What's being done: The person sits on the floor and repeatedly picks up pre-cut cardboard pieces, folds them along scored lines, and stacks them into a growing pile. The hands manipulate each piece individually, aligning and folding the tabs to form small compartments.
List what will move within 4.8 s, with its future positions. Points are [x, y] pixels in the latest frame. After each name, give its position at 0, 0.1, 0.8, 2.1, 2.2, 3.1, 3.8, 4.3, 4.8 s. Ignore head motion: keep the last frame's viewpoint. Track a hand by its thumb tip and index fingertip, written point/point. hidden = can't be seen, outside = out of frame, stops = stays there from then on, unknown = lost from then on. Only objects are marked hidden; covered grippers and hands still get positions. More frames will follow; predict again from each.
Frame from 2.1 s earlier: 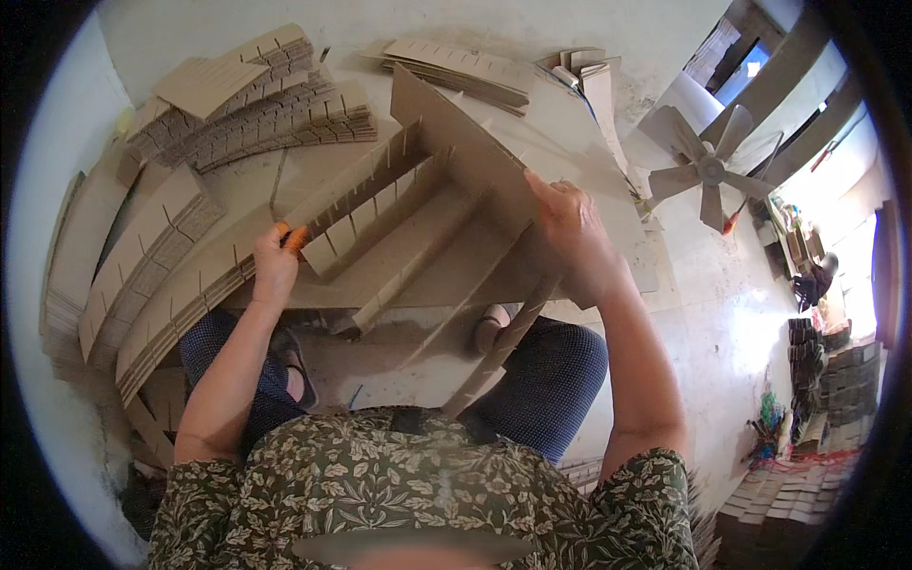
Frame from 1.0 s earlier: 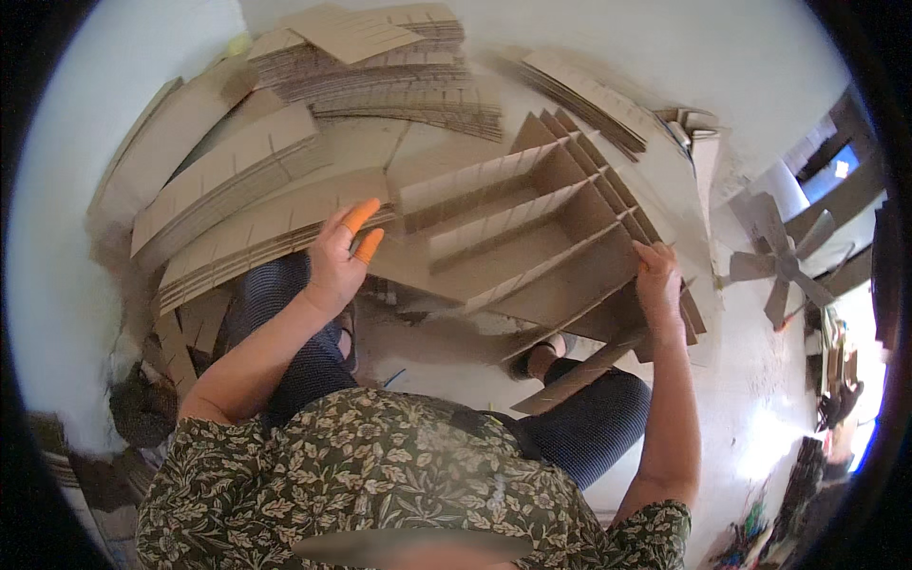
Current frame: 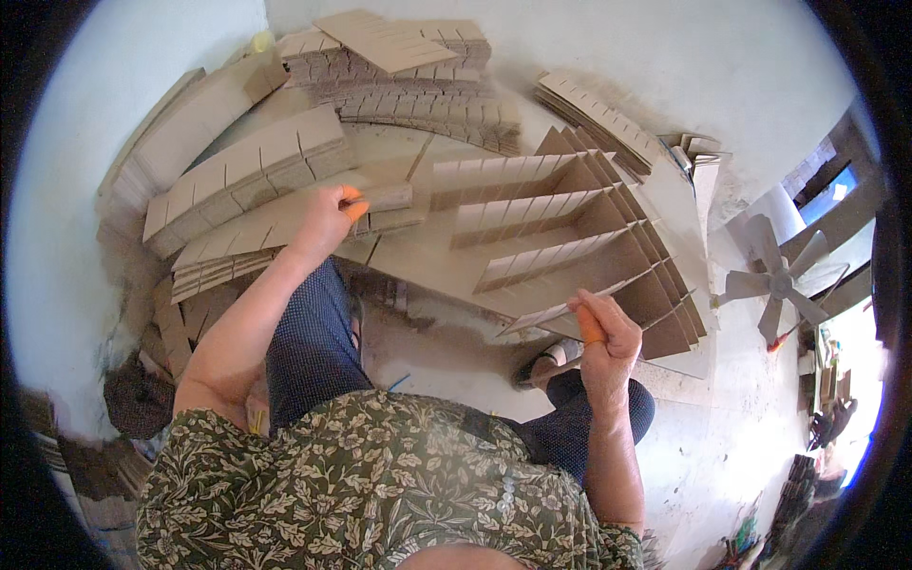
cardboard divider grid: [573, 239] [573, 239] [573, 239] [573, 239] [573, 239] [573, 239] [581, 267] [573, 264] [576, 258]
slotted cardboard strip: [292, 217] [293, 214] [475, 259] [654, 235] [654, 230] [622, 235] [619, 247] stops
left hand: [368, 206]/[364, 198] [363, 209]/[359, 199] [453, 364]/[479, 350] [429, 365]/[432, 360] [428, 365]/[431, 359] [433, 369]/[437, 360] [521, 374]/[524, 359] [504, 347]/[504, 338] [506, 359]/[510, 345]
right hand: [579, 310]/[580, 295] [574, 319]/[571, 304] [594, 330]/[579, 314] [698, 333]/[698, 322] [697, 331]/[697, 319] [665, 339]/[666, 334] [657, 339]/[658, 340] [651, 347]/[652, 341] [648, 332]/[659, 299]

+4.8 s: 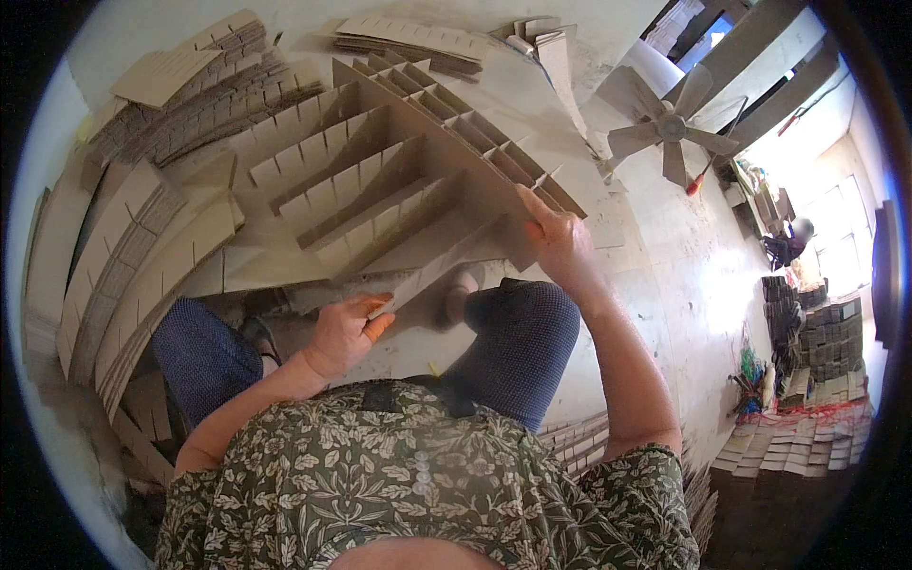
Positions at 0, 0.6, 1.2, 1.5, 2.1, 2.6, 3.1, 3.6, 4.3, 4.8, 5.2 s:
cardboard divider grid: [406, 185] [410, 170] [391, 172] stops
slotted cardboard strip: [164, 271] [164, 271] [156, 287] [151, 289] [241, 293] [530, 83] [464, 124] [444, 146] [433, 166] stops
slotted cardboard strip: hidden hidden hidden hidden hidden [155, 279] [155, 279] [155, 279] [155, 279] [145, 267] [303, 279]
left hand: [390, 318]/[387, 302] [291, 287]/[274, 255] [205, 244]/[195, 245] [189, 239]/[187, 241] [298, 383]/[298, 364] [306, 348]/[306, 324] [320, 367]/[320, 355] [324, 369]/[322, 357] [215, 258]/[203, 233] [192, 235]/[184, 217] [315, 366]/[322, 333]
right hand: [527, 226]/[523, 188] [547, 228]/[537, 196] [531, 242]/[530, 217] [443, 274]/[438, 257] [355, 280]/[339, 274] [624, 232]/[617, 214] [575, 226]/[573, 215] [544, 233]/[542, 225] [545, 264]/[557, 244] [481, 292]/[470, 276] [410, 277]/[391, 279]

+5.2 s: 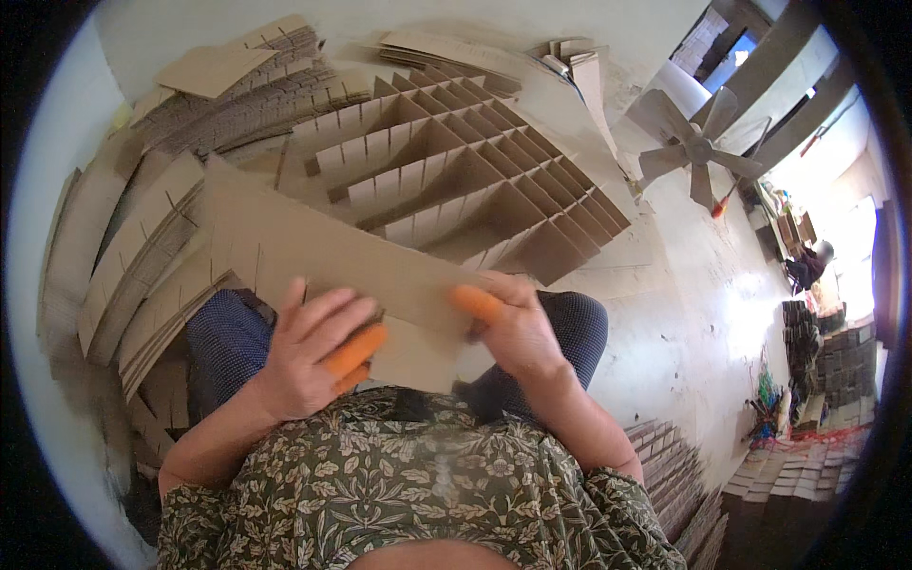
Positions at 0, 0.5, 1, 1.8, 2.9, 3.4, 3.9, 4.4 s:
cardboard divider grid: [463, 178] [463, 178] [463, 178] [463, 178] [450, 172] [442, 167] stops
slotted cardboard strip: [356, 278] [502, 155] [483, 145] [476, 164] [463, 156] [440, 156] [435, 147] [438, 143]
left hand: [362, 364]/[372, 331] [354, 344]/[357, 324] [366, 366]/[367, 355] [369, 368]/[367, 358] [358, 338]/[361, 322] [365, 341]/[367, 327] [267, 280]/[252, 250] [263, 265]/[248, 236]
right hand: [461, 282]/[442, 283] [602, 258]/[601, 250] [591, 250]/[591, 240] [582, 246]/[585, 242] [541, 206]/[554, 153] [522, 203]/[497, 173] [526, 198]/[510, 167] [501, 163]/[478, 133]

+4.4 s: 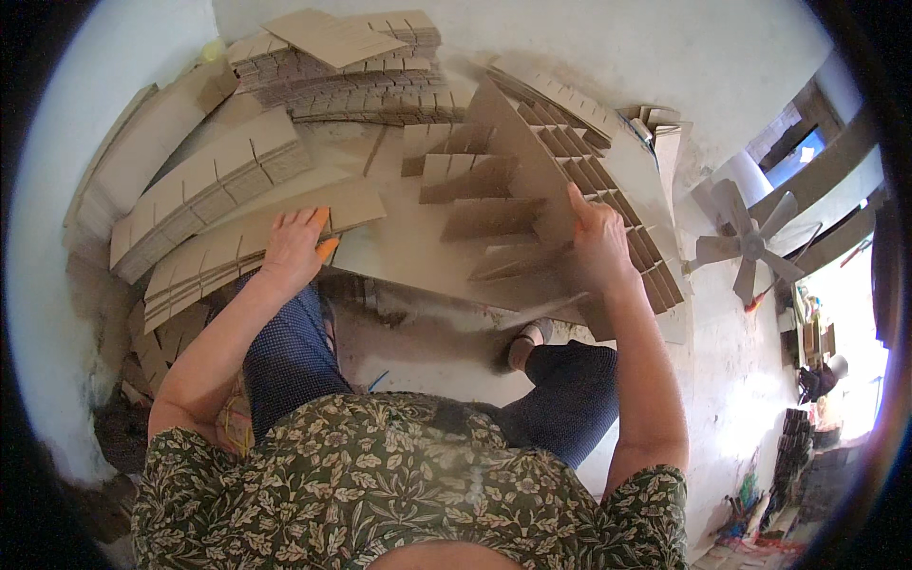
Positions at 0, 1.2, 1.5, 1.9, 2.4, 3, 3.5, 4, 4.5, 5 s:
cardboard divider grid: [534, 207] [551, 226] [551, 226] [551, 226] [551, 226] [551, 226] [551, 226] [557, 221] [543, 217] [552, 221]
slotted cardboard strip: [534, 182] [535, 229] hidden hidden hidden hidden hidden hidden hidden hidden
slotted cardboard strip: [259, 235] [321, 237] [385, 270] [610, 198] [565, 200] [562, 201] [537, 218] [534, 220] [523, 220] [525, 221]
left hand: [330, 244]/[323, 210] [369, 272]/[390, 236] [424, 380]/[448, 343] [401, 333]/[408, 316] [400, 358]/[405, 348] [399, 360]/[404, 347] [402, 360]/[407, 349] [398, 353]/[404, 342] [334, 236]/[324, 198] [326, 208]/[318, 209]
right hand: [585, 218]/[572, 184] [495, 273]/[472, 264] [530, 301]/[513, 298] [664, 320]/[660, 316] [634, 317]/[632, 314] [627, 323]/[628, 315] [609, 324]/[611, 318] [600, 322]/[619, 298] [607, 319]/[610, 292] [576, 318]/[586, 295]

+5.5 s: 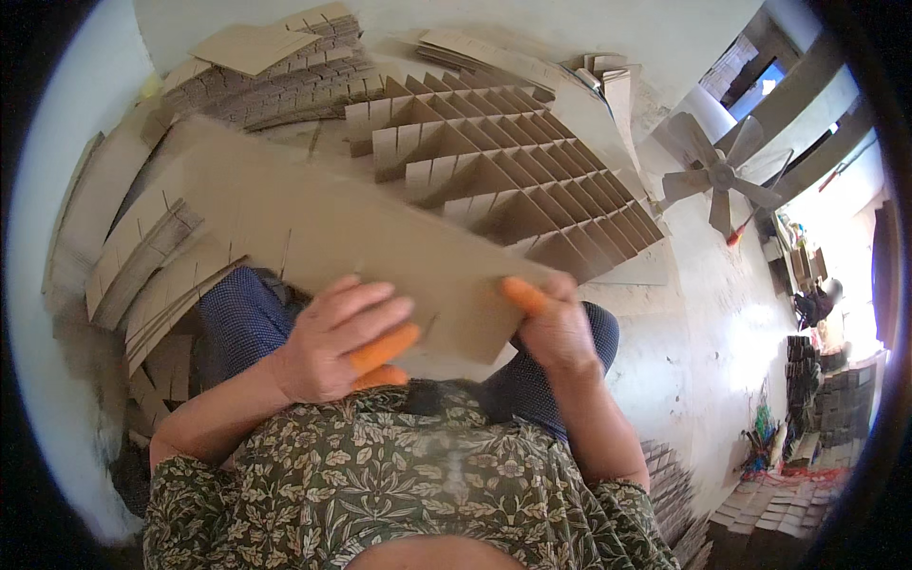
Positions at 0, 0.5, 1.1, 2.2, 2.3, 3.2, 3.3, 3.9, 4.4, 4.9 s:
slotted cardboard strip: [356, 249] [500, 163] [495, 155] [495, 150] [491, 150] [494, 155] [494, 153] [478, 182] [483, 173] [469, 171]
left hand: [392, 365]/[405, 329] [375, 335]/[379, 320] [381, 350]/[382, 340] [383, 351]/[382, 343] [380, 345]/[382, 333] [410, 63]/[424, 49] [406, 65]/[420, 51] [405, 95]/[415, 78] [498, 253]/[492, 232] [506, 255]/[499, 246]
right hand: [507, 280]/[489, 274] [594, 257]/[592, 248] [586, 257]/[584, 250] [592, 256]/[593, 248] [588, 256]/[593, 248] [591, 254]/[595, 244] [589, 252]/[593, 243] [571, 266]/[569, 259] [572, 262]/[573, 261] [555, 280]/[551, 273]

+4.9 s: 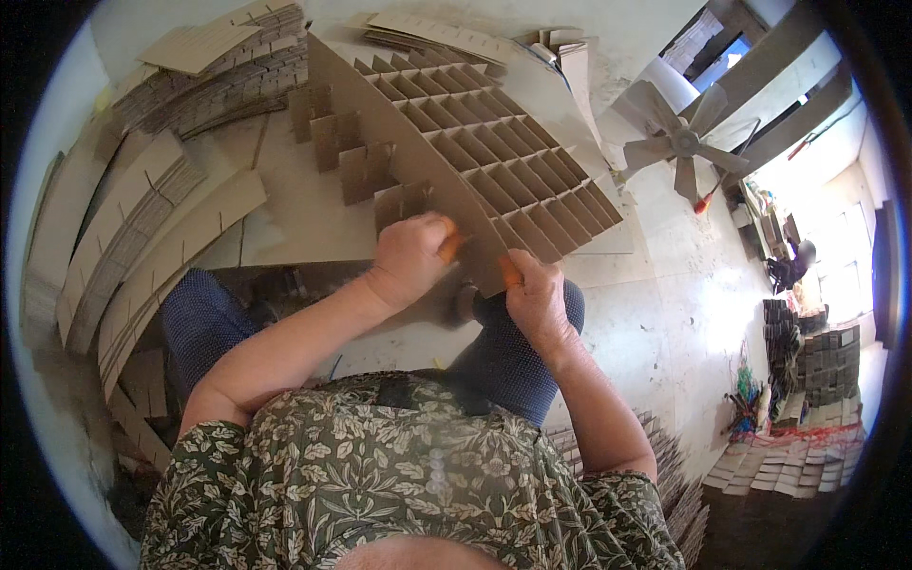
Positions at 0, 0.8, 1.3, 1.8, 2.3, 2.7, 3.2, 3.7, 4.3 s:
cardboard divider grid: [456, 160] [440, 158] [389, 160] [394, 168] [394, 168] [394, 168] [394, 168] [394, 168] [421, 160]
slotted cardboard strip: [413, 160] [419, 190] [395, 181] [397, 186] hidden hidden hidden hidden hidden
slotted cardboard strip: [174, 249] [174, 249] [174, 249] [165, 265] [310, 253] [475, 145] [411, 154] [396, 175] [387, 187]
left hand: [458, 243]/[450, 234] [390, 231]/[378, 203] [233, 246]/[211, 206] [222, 223]/[221, 214] [338, 340]/[356, 307] [334, 303]/[334, 280] [344, 329]/[346, 312] [347, 334]/[347, 317] [344, 327]/[347, 309]
right hand: [511, 265]/[506, 259] [501, 275]/[486, 229] [513, 290]/[513, 273] [471, 305]/[467, 287] [465, 269]/[447, 261] [563, 277]/[566, 258] [511, 281]/[513, 267] [498, 276]/[501, 264] [486, 288]/[491, 271]

